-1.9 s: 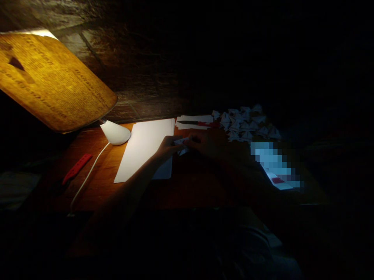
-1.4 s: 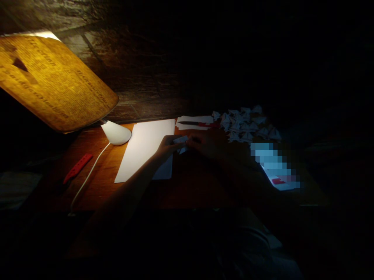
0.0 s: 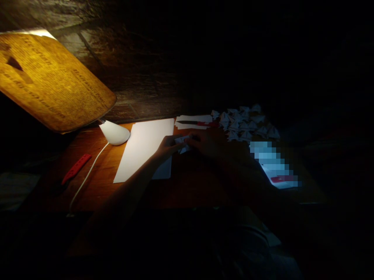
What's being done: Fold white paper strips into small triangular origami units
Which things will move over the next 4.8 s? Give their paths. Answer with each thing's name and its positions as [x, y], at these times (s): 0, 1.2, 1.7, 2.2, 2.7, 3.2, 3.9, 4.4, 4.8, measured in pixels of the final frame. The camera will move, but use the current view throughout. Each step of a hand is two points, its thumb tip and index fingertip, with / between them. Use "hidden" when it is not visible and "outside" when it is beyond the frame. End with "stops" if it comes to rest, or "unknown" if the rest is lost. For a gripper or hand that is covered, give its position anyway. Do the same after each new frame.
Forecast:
left hand: [188, 145]/[183, 144] [189, 147]/[183, 145] [186, 147]/[184, 143] [185, 148]/[184, 140] [183, 144]/[180, 143] [186, 149]/[183, 146] [185, 142]/[180, 140] [184, 140]/[178, 138] [186, 142]/[179, 142]
right hand: [183, 140]/[188, 143] [181, 139]/[192, 144] [180, 142]/[190, 146] [180, 140]/[191, 145] [181, 143]/[189, 144] [181, 142]/[189, 144] [185, 130]/[192, 138] [185, 137]/[189, 138] [186, 139]/[189, 137]

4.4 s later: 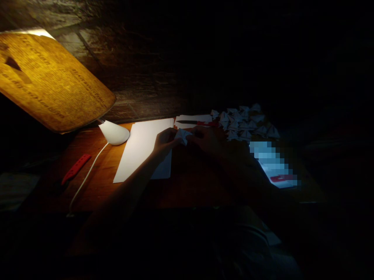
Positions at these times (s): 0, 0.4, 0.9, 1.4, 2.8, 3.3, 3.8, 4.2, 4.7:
small folded white paper: [183, 136] [182, 137] [184, 140] [188, 148] stops
left hand: [184, 139]/[178, 137] [185, 141]/[178, 141] [184, 141]/[180, 132] [186, 147]/[190, 147] stops
right hand: [185, 136]/[189, 137] [185, 138]/[188, 137] [190, 138]/[190, 136] [194, 142]/[193, 141] [196, 144]/[193, 143] [197, 143]/[193, 144] [201, 144]/[194, 146] stops

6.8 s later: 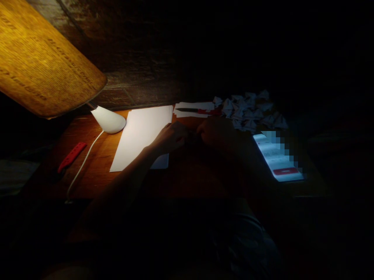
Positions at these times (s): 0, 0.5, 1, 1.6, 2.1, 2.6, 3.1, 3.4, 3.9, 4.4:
right hand: [202, 133]/[198, 134] [200, 144]/[200, 144] [199, 143]/[196, 139] [198, 139]/[198, 140] [199, 133]/[194, 132] [198, 134]/[192, 133] [195, 130]/[192, 131] [196, 131]/[194, 132] [195, 131]/[195, 134] [192, 132]/[197, 133]

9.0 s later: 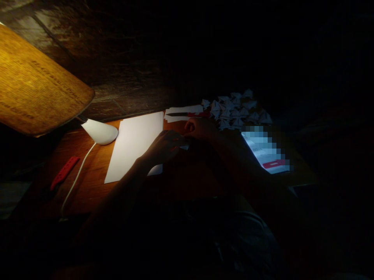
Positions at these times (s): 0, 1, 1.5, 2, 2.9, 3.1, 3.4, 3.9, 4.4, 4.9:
small folded white paper: [185, 145] [184, 145] [184, 146] [185, 146] [183, 146] [184, 146] [183, 144] [172, 132] [171, 133] [173, 138]
left hand: [177, 146]/[187, 146] [177, 146]/[187, 145] [178, 147]/[187, 147] [178, 147]/[186, 147] [181, 148]/[186, 147] [182, 147]/[188, 145] [181, 146]/[188, 143] [167, 131]/[173, 129] [165, 127]/[170, 125] [174, 132]/[170, 135]
right hand: [186, 137]/[186, 130] [187, 136]/[186, 131] [188, 135]/[186, 131] [185, 138]/[185, 131] [186, 137]/[185, 131] [186, 130]/[185, 131] [189, 124]/[185, 131] [179, 122]/[180, 128] [177, 132]/[179, 132] [174, 132]/[180, 133]

